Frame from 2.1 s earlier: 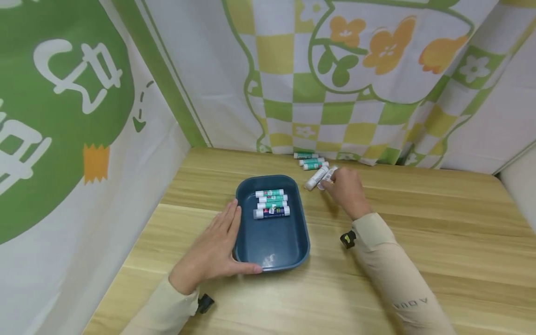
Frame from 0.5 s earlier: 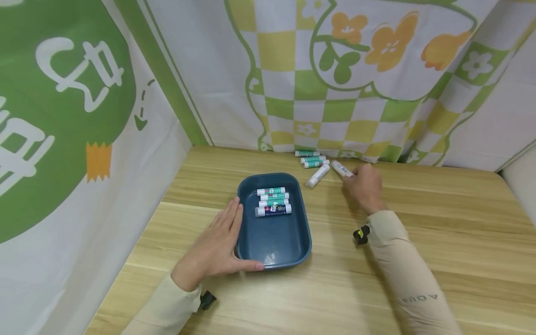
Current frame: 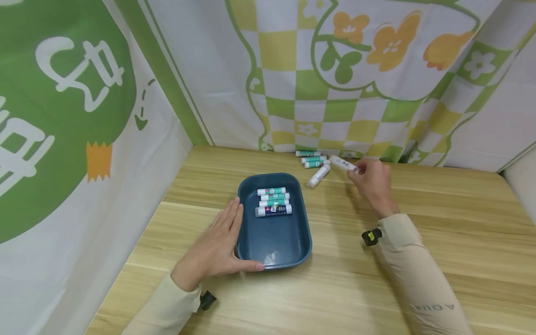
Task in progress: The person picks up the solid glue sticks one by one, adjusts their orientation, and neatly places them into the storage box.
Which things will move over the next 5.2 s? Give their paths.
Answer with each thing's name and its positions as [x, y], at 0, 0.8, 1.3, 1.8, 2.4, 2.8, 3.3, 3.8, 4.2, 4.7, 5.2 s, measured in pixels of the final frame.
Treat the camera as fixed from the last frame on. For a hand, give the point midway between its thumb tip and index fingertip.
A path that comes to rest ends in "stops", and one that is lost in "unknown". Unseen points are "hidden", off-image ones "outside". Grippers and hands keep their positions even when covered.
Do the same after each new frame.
white glue stick: [344, 165] [306, 172] [280, 205] [273, 215] stops
right hand: [342, 169] [310, 177] [286, 203] [276, 212] [279, 216] [278, 215] [277, 214] [288, 191] [311, 176] [316, 172] [315, 173]

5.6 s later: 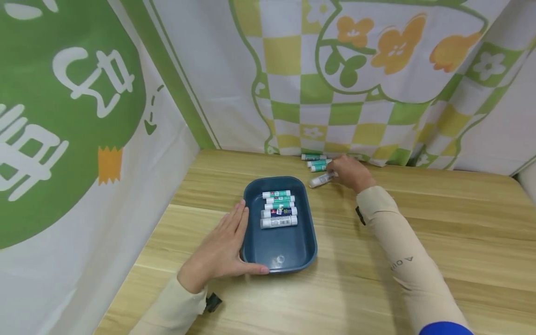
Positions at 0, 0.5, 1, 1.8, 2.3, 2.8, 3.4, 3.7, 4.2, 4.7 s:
white glue stick: [323, 179] [323, 179] [324, 174] [305, 188] [286, 212] [278, 227] [279, 229] stops
right hand: [321, 179] [325, 182] [324, 177] [309, 190] [291, 212] [282, 226] [283, 229] [284, 228] [284, 227] [292, 203]

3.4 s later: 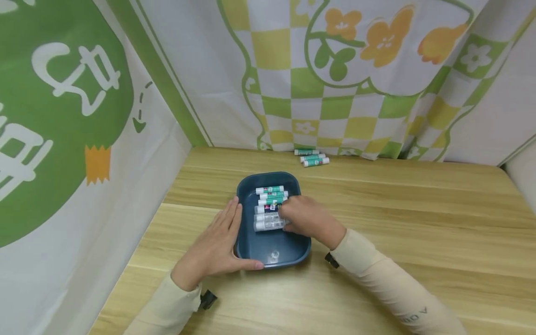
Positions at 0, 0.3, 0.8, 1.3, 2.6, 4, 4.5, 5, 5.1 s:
green and white glue stick: [317, 162] [317, 162] [317, 162] [317, 162] [316, 164] [317, 167] [315, 171] [295, 182] [293, 183]
right hand: [277, 225] [277, 224] [277, 222] [285, 199] [318, 166] [316, 170] [319, 174] [296, 184] [294, 186]

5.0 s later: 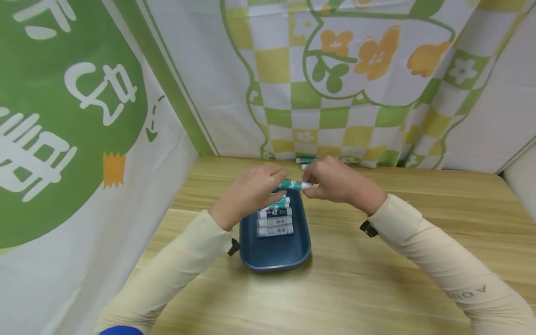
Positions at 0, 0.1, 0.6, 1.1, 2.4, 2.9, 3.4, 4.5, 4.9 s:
green and white glue stick: [295, 185] [293, 186] [294, 189] [280, 167] [270, 188] [274, 228] [274, 237] stops
left hand: [279, 185] [281, 187] [285, 187] [276, 167] [242, 196] [245, 231] [245, 237] unknown
right hand: [296, 188] [294, 190] [290, 189] [289, 177] [277, 194] [279, 227] [276, 234] [280, 228] [296, 187]

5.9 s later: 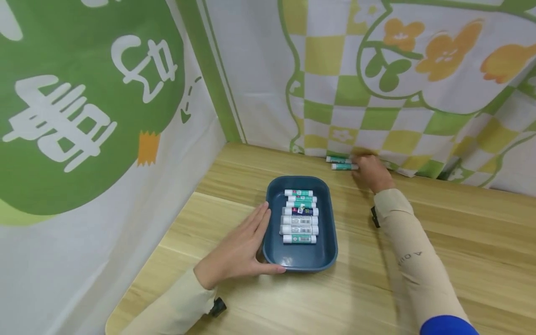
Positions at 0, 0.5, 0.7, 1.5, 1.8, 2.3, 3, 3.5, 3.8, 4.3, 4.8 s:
green and white glue stick: [344, 167] [343, 168] [344, 168] [336, 184] [329, 198] [324, 191] [294, 163] [295, 175] [305, 188] [301, 231] [300, 244]
right hand: [343, 169] [345, 174] [343, 174] [337, 192] [327, 202] [326, 196] [304, 183] [302, 188] [312, 198] [307, 231] [304, 243]

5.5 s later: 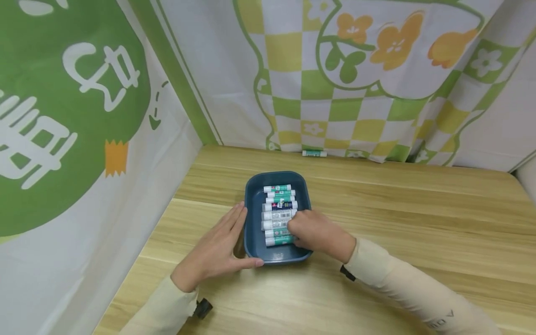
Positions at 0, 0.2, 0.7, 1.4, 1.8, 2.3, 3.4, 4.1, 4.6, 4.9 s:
green and white glue stick: [315, 154] [315, 154] [315, 154] [314, 154] [313, 153] [313, 154] [295, 176] [281, 178] [263, 162] [263, 169]
right hand: [287, 236] [287, 235] [297, 177] [315, 160] [313, 160] [314, 161] [293, 180] [285, 181] [273, 179] [268, 183]

